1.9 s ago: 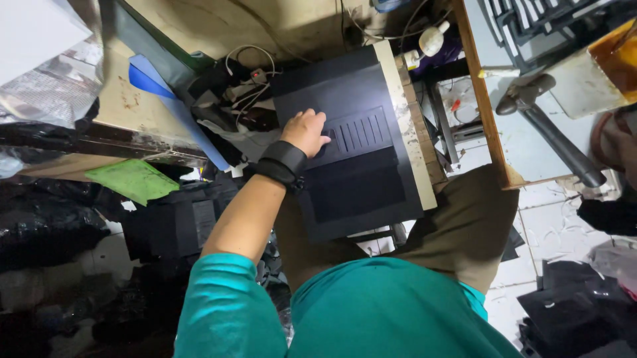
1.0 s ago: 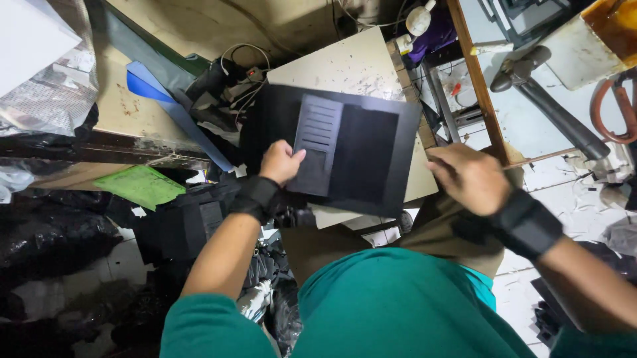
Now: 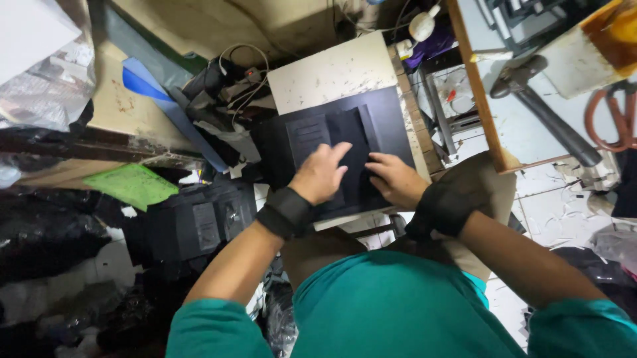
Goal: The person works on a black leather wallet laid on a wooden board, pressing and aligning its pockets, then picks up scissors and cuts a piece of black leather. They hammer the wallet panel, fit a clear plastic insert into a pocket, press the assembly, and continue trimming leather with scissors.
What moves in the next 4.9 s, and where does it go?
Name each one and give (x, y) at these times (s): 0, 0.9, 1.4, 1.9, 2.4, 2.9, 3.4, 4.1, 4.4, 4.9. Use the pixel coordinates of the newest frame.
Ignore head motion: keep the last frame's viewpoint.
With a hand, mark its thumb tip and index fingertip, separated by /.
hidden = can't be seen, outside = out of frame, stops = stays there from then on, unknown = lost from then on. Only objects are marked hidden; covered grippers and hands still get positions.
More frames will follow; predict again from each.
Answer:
black leather wallet panel: (333, 157) (337, 153) (333, 158) (331, 148) (334, 140) (334, 141) (336, 140) (334, 143) stops
small glue applicator stick: (490, 56) (476, 58) (474, 64) (591, 11) (592, 18) (602, 26) (594, 28) (590, 71) (422, 109) (387, 88)
left hand: (344, 168)/(349, 145) (354, 169)/(375, 153) (357, 167)/(377, 153) (357, 165)/(378, 147) (353, 163)/(370, 139) (350, 164)/(369, 138) (352, 164)/(375, 141) (355, 168)/(374, 147) stops
right hand: (372, 180)/(365, 166) (486, 76)/(487, 65) (493, 62)/(494, 65) (607, 18)/outside (602, 12)/(597, 6) (622, 4)/outside (603, 11)/(597, 11) (609, 49)/(592, 44) (421, 101)/(415, 90) (393, 83)/(391, 82)

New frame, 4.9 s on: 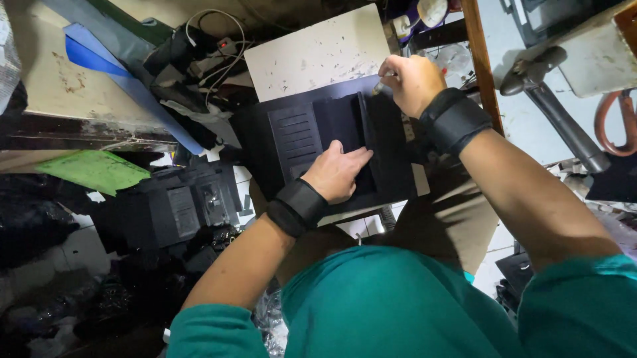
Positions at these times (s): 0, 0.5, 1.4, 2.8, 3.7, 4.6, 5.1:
small glue applicator stick: (381, 85) (378, 86) (387, 145) (432, 164) outside outside hidden
left hand: (349, 176)/(370, 151) (349, 177)/(371, 151) (353, 185)/(371, 154) (370, 157)/(367, 106) (376, 183)/(375, 102) (280, 163)/(260, 131) (282, 160)/(261, 133)
right hand: (387, 77)/(385, 77) (382, 77)/(381, 77) (396, 142)/(393, 141) (438, 175)/(443, 169) outside outside (568, 110)/(546, 87)

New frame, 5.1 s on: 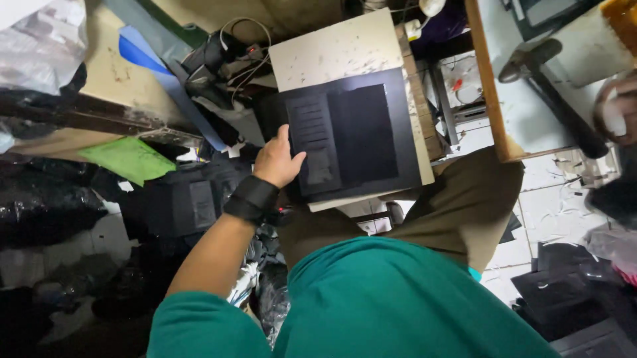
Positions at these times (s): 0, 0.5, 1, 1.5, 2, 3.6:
black leather wallet panel: (336, 137) (329, 131) (337, 137) (332, 109) (364, 102) (357, 72)
left hand: (302, 154)/(286, 127) (304, 158)/(289, 141) (304, 143)/(299, 118) (311, 98)/(330, 75) (342, 101)/(354, 79) (339, 97)/(341, 75)
right hand: (581, 121)/(561, 100) (404, 121)/(408, 102) (416, 112)/(423, 95) (428, 145)/(437, 142) (445, 169)/(454, 166) (589, 20)/(597, 6)

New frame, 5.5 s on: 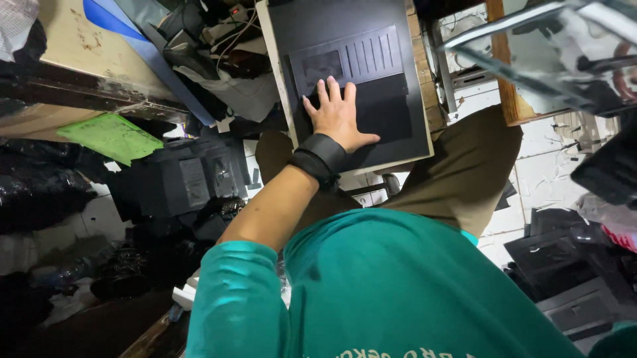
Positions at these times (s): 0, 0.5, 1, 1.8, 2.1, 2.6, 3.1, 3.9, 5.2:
black leather wallet panel: (348, 76) (357, 65) stops
black-edged clear plastic insert: hidden (441, 106) (393, 87) (381, 95) (370, 89) (371, 97) (371, 99) (371, 105) (345, 73)
left hand: (378, 142)/(348, 87) (371, 114)/(351, 79) (338, 72)/(335, 65) (362, 69)/(366, 62) (363, 71)/(371, 68) (356, 83)/(369, 82) (355, 85)/(366, 87) (357, 86)/(364, 86) (308, 52)/(316, 44)

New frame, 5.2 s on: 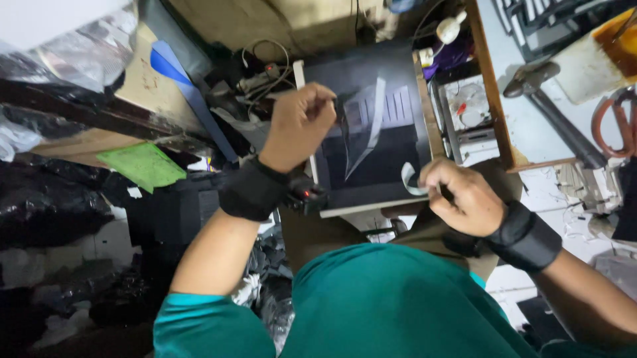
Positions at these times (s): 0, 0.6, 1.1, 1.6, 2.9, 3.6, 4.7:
black-edged clear plastic insert: (360, 124) (376, 136) (358, 109) (354, 104) (357, 103) (340, 105) (344, 94)
long white tape backing strip: hidden (408, 128) (385, 109) (378, 103) (382, 103) (406, 137) (364, 212)
short white tape backing strip: hidden (381, 193) (373, 176) (372, 173) (375, 173) (328, 149) (384, 146)
left hand: (332, 107)/(338, 102) (336, 94)/(345, 94) (384, 164)/(381, 157) (379, 157)/(382, 155) (376, 158)/(380, 157) (329, 134)/(330, 135) (365, 124)/(367, 95)
right hand: (426, 184)/(426, 186) (396, 162)/(395, 150) (396, 150)/(401, 130) (391, 162)/(389, 162) (397, 162)/(396, 166) (441, 170)/(441, 175) (390, 179)/(379, 191)

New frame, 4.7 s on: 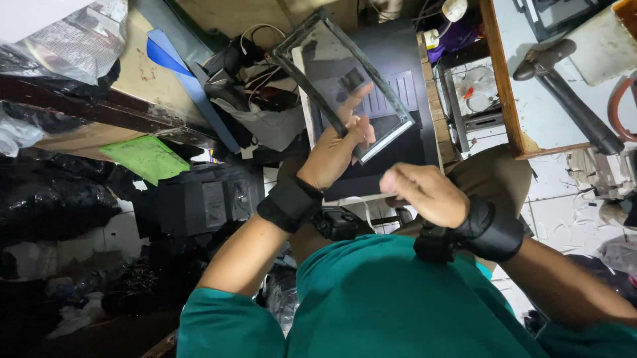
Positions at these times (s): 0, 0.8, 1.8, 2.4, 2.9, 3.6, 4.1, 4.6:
black-edged clear plastic insert: (343, 87) (345, 117) (349, 124) (371, 131) (399, 130) (382, 183) (380, 186) (379, 187)
short white tape backing strip: (386, 141) (400, 123) (398, 146) (427, 220) hidden hidden hidden hidden
left hand: (365, 119)/(368, 88) (383, 158)/(386, 127) (371, 163)/(373, 141) (349, 145)/(351, 130) (382, 140)/(376, 120) (334, 184)/(331, 184) (333, 181)/(330, 186) (331, 185)/(328, 190)
right hand: (392, 175)/(382, 187) (387, 152)/(387, 151) (410, 154)/(410, 153) (437, 228)/(445, 226) (424, 145)/(423, 139) (431, 167)/(431, 168) (434, 174)/(438, 161) (431, 174)/(431, 163)

